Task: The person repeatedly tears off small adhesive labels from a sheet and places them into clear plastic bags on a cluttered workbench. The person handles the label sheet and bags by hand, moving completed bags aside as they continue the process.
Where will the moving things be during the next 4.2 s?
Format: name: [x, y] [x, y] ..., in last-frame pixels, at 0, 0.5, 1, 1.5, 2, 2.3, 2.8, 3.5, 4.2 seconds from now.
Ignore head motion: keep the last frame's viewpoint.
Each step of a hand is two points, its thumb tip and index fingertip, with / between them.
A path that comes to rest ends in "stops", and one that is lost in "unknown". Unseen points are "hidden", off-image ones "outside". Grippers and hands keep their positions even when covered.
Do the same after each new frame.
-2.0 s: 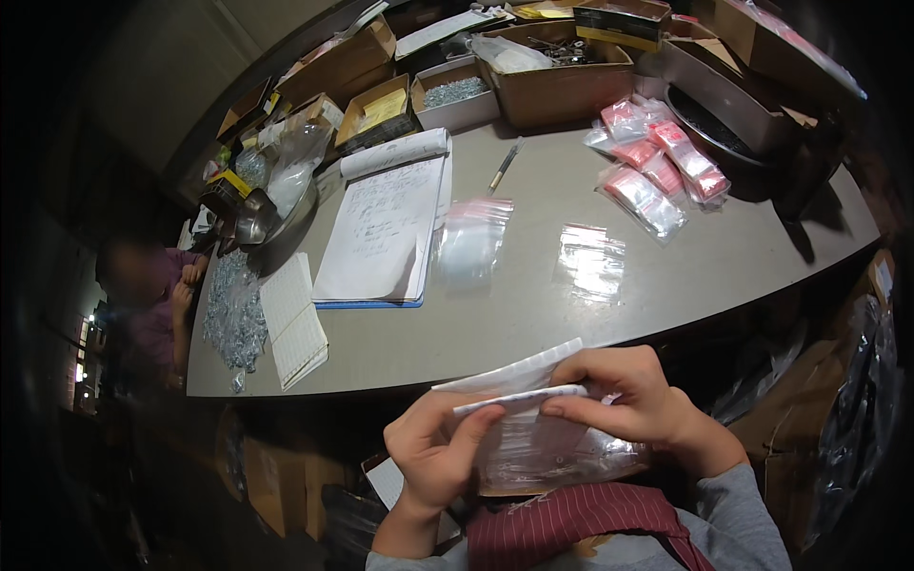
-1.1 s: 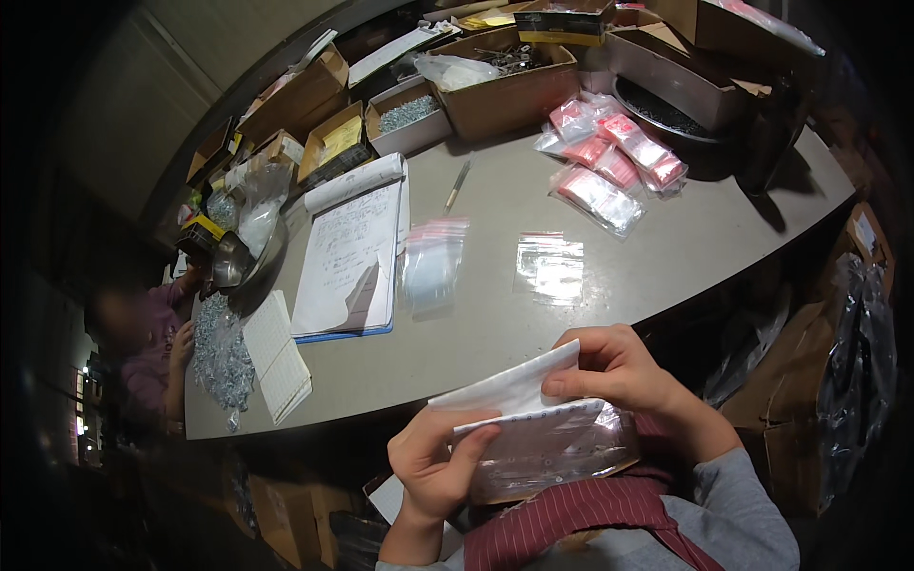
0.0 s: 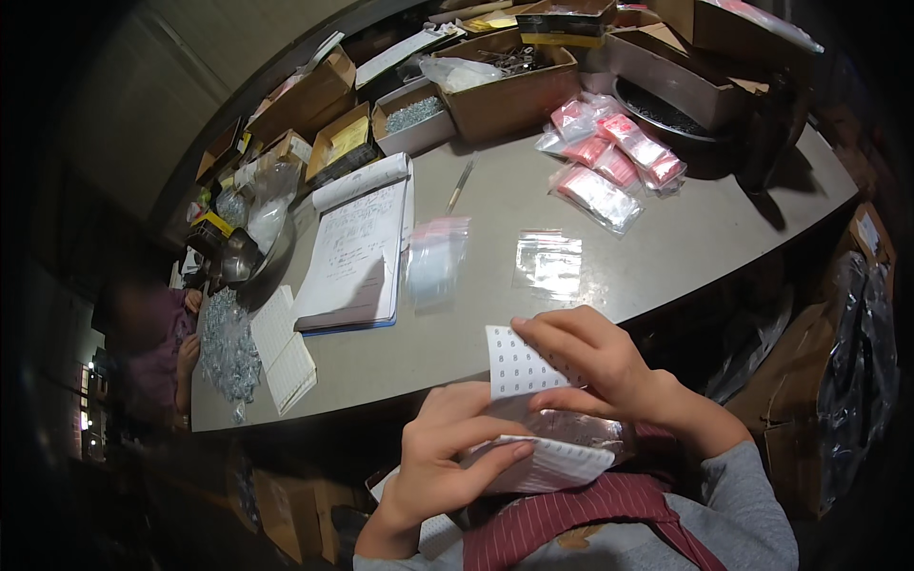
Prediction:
white adhesive label sheet: [540, 421] [533, 427] [529, 426] [520, 405] [521, 399] [519, 377] [501, 364] [512, 370] [506, 371]
left hand: [514, 449]/[519, 431] [500, 420]/[499, 401] [500, 414]/[503, 395] [483, 404]/[485, 385] [489, 394]/[491, 378] [492, 375]/[500, 361] [485, 339]/[492, 327] [509, 349]/[516, 336] [513, 342]/[518, 334]
right hand: [533, 403]/[522, 323] [538, 405]/[517, 384] [539, 403]/[518, 388] [552, 384]/[538, 373] [559, 374]/[549, 363] [562, 350]/[560, 330] [558, 342]/[549, 321] [573, 262]/[585, 251] [533, 245]/[530, 223]

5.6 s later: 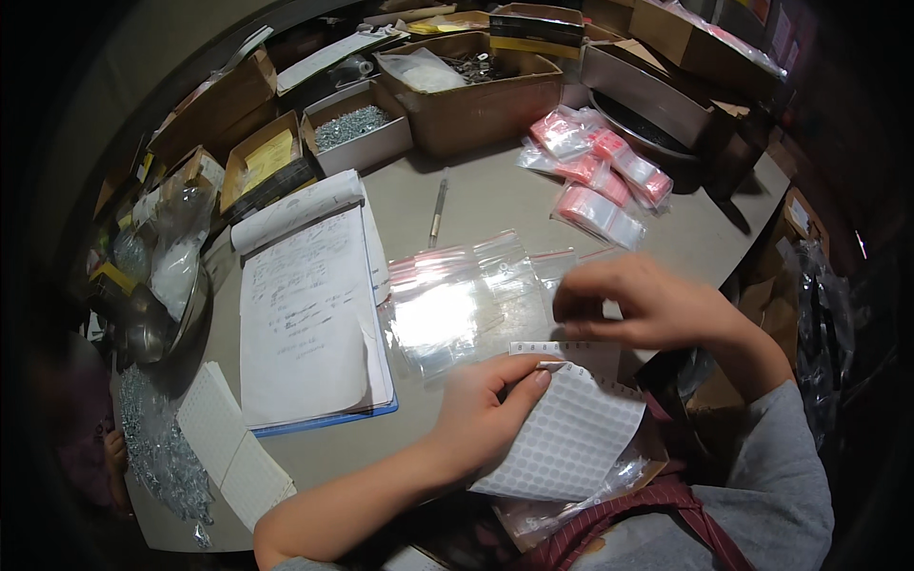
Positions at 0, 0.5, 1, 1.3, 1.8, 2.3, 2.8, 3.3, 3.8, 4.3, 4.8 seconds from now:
white adhesive label sheet: [568, 421] [563, 423] [560, 420] [569, 421] [568, 420] [568, 420] [568, 428] [566, 424] [566, 430] [571, 436] [576, 446]
small clear zip bag: [503, 264] [503, 264] [503, 264] [492, 288] [517, 265] [560, 259] stops
small clear zip bag: hidden hidden hidden hidden [477, 272] [464, 268] [485, 237] [463, 240] stops
left hand: [544, 377]/[555, 362] [540, 380]/[547, 364] [539, 377]/[548, 361] [550, 384]/[558, 366] [557, 384]/[563, 366] [557, 383]/[562, 367] [551, 384]/[558, 364] [557, 397]/[567, 375] [554, 397]/[563, 385] [555, 407]/[562, 396] [560, 416]/[572, 397]
right hand: [578, 335]/[572, 316] [588, 360]/[573, 341] [595, 371]/[579, 350] [474, 294]/[478, 280] [506, 259]/[517, 240] [481, 267]/[482, 248] [525, 248]/[512, 227] [535, 308]/[504, 276] [543, 271]/[518, 263] [514, 253]/[484, 235] [522, 313]/[472, 295]

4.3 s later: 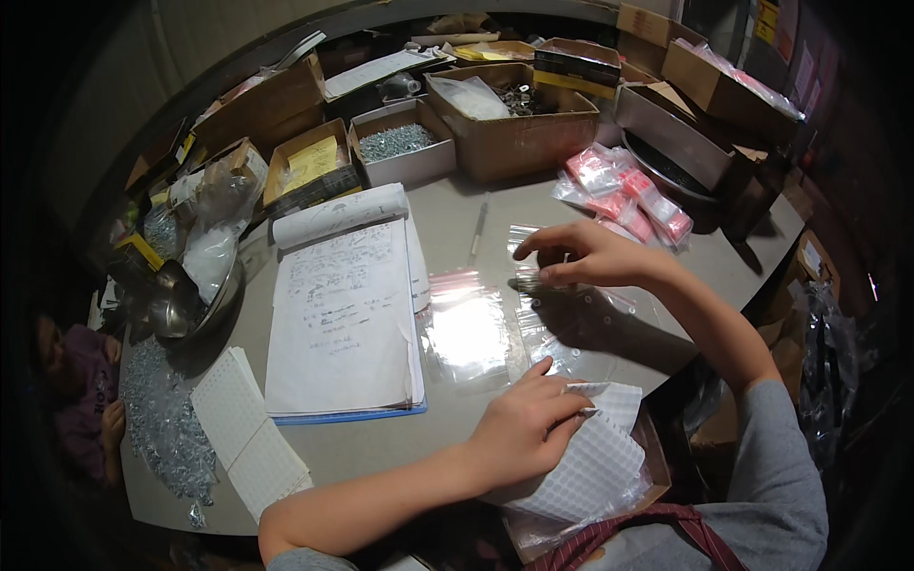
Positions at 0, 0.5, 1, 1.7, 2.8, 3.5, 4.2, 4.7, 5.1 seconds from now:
small clear zip bag: hidden hidden [540, 285] [540, 285] [540, 285] [512, 295] [511, 282] stops
left hand: [576, 422]/[583, 411] [579, 431]/[593, 413] [579, 431]/[589, 413] [571, 409]/[577, 394] [580, 409]/[583, 399] [584, 414]/[587, 401] [583, 413]/[585, 402] [576, 407]/[571, 401] [570, 406]/[559, 406]
right hand: [550, 277]/[523, 258] [553, 333]/[509, 311] [542, 332]/[524, 302] [619, 402]/[614, 379] [544, 249]/[545, 243] [552, 297]/[527, 289] [529, 259]/[524, 243] [590, 380]/[579, 359] [586, 375]/[583, 357]

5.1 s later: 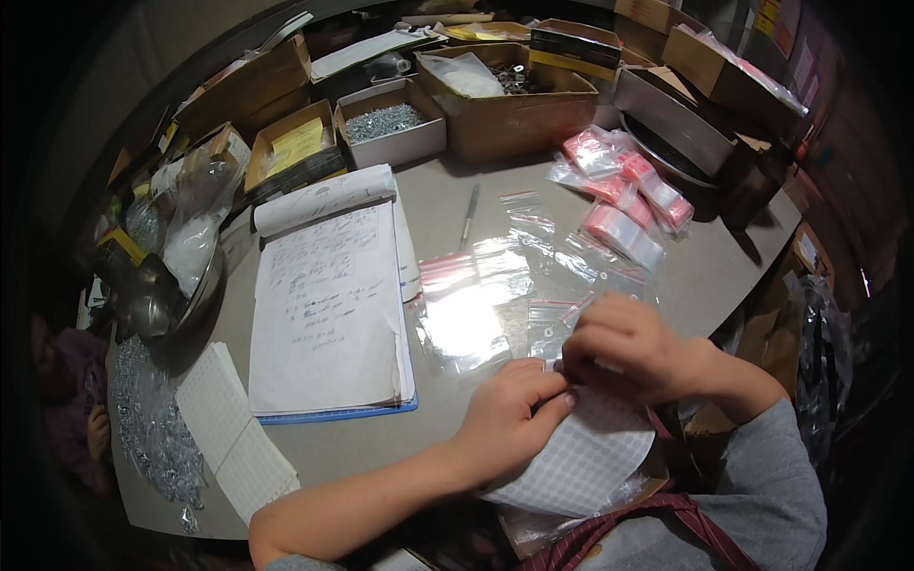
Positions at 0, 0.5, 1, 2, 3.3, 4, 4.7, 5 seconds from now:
white adhesive label sheet: [578, 443] [588, 441] [581, 441] [589, 449] [594, 458] stops
small clear zip bag: [503, 267] [501, 264] [506, 248] stops
small clear zip bag: [550, 327] [550, 327] [550, 327] hidden [529, 311] [533, 316] [533, 304] [524, 302]
left hand: [567, 401]/[555, 401] [579, 399]/[582, 389] [573, 398]/[567, 396] [570, 428]/[579, 415] [575, 429]/[587, 412] [575, 429]/[587, 411] [577, 426]/[590, 406] [575, 431]/[589, 414]
right hand: [584, 368]/[581, 350] [499, 262]/[505, 245] [573, 369]/[565, 349] [557, 357]/[547, 343] [536, 314]/[538, 302] [520, 320]/[537, 300] [529, 308]/[527, 286] [526, 287]/[510, 265]

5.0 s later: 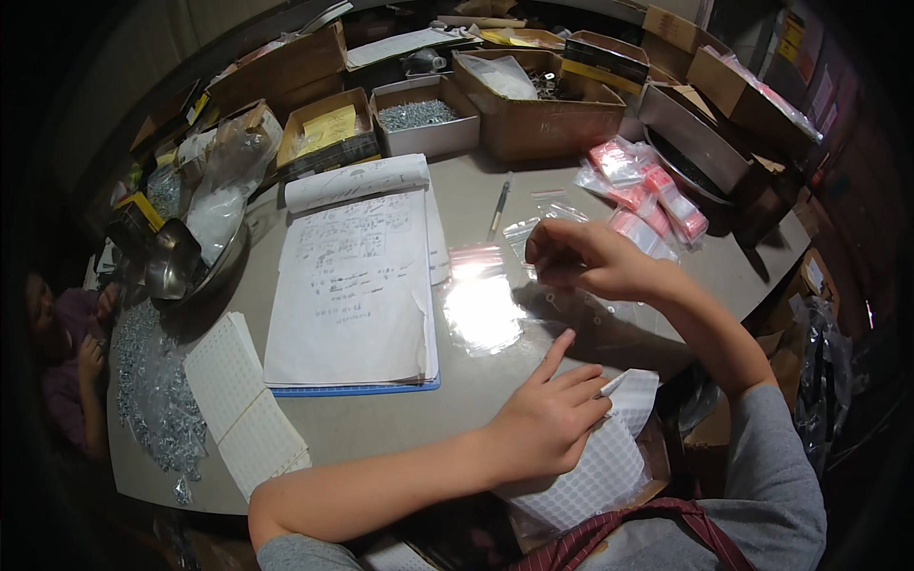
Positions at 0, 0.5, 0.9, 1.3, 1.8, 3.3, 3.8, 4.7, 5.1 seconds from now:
white adhesive label sheet: [603, 451] [597, 453] [608, 428] [596, 421] [586, 429] [604, 450] [604, 454] [604, 456] [617, 466]
left hand: [587, 423]/[601, 407] [587, 421]/[598, 407] [576, 409]/[598, 389] [567, 398]/[580, 386] [578, 410]/[577, 400] [588, 464]/[600, 446] [582, 462]/[604, 444] [592, 435]/[590, 427] [590, 442]/[595, 435]
right hand: [549, 281]/[536, 259] [584, 290]/[527, 249] [651, 391]/[642, 356] [635, 423]/[631, 397] [617, 409]/[625, 392] [612, 344]/[606, 330] [605, 354]/[606, 335] [626, 429]/[620, 413] [643, 370]/[639, 342]

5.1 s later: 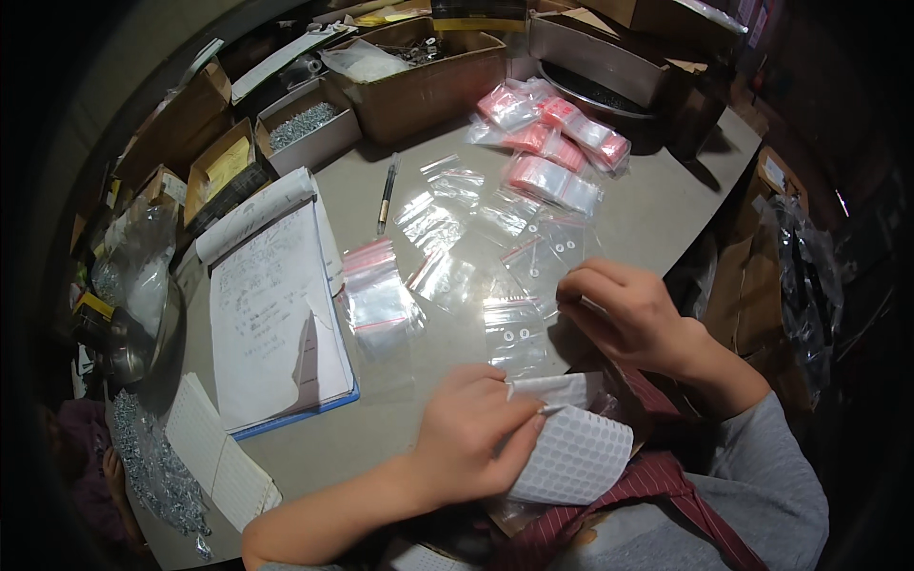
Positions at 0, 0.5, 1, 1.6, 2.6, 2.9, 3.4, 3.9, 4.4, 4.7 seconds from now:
white adhesive label sheet: [568, 440] [571, 450] [573, 449] [575, 451] [550, 406] [547, 406] [555, 405] [563, 412] stops
small clear zip bag: [564, 244] [564, 244] [564, 244] [564, 244] [564, 244] [564, 244] [577, 241] [547, 248] [546, 279] [551, 311]
small clear zip bag: [534, 270] [523, 300] [518, 320] stops
left hand: [531, 418]/[535, 411] [539, 435]/[547, 422] [538, 436]/[551, 420] [536, 443]/[549, 425] [518, 409]/[529, 392] [517, 406]/[524, 391] [517, 401]/[525, 387] [528, 402]/[531, 392] stops
right hand: [580, 325]/[562, 297] [557, 302]/[560, 288] [584, 303]/[571, 273] [579, 317]/[571, 298] [593, 400]/[588, 380] [588, 405]/[584, 386] [592, 240]/[593, 237] [556, 260]/[562, 244] [562, 278]/[572, 256] [568, 260]/[563, 242]

